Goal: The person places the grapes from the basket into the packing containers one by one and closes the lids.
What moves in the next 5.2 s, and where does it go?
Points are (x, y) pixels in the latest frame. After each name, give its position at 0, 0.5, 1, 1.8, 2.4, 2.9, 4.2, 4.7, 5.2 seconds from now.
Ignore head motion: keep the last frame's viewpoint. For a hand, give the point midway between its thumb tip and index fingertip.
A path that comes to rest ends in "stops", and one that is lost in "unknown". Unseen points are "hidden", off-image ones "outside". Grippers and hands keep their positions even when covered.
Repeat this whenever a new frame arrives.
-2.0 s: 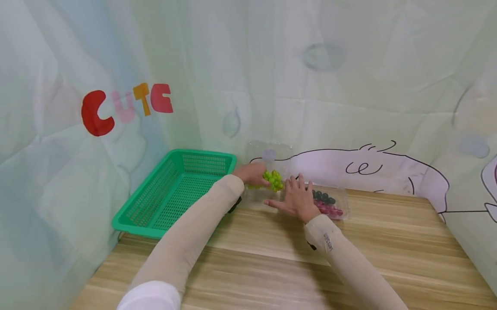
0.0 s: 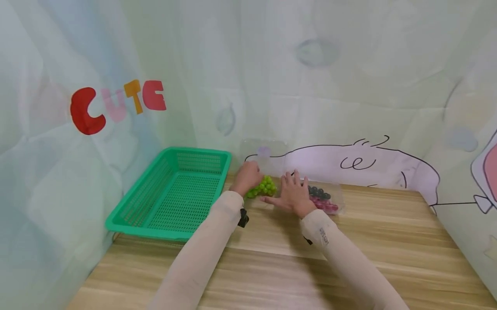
left hand: (248, 175) (242, 177) (236, 179) (227, 193) stops

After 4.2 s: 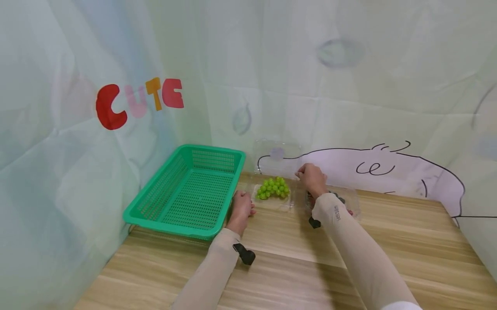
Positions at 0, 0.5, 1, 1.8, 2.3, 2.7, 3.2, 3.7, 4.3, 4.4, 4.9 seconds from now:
clear clamshell container with round sticker: (275, 176) (275, 177) (275, 177) (276, 179) (276, 180) (276, 181) (276, 182) (274, 185) stops
right hand: (287, 174) (289, 169) (289, 166) (289, 166) (290, 166) (289, 170) (289, 175) (289, 183) (288, 191) (288, 192) (288, 196)

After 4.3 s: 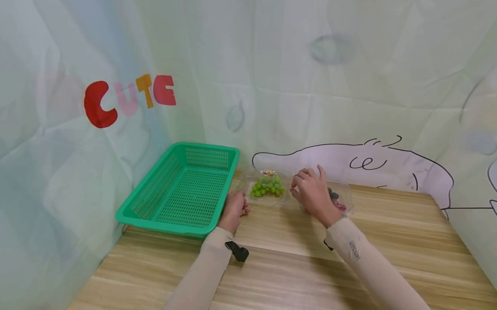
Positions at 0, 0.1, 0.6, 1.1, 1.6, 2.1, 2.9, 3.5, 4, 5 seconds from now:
right hand: (283, 188) (283, 189) (282, 192) (282, 193) (284, 193) (285, 193) (283, 197) (283, 197) (282, 197) (283, 201)

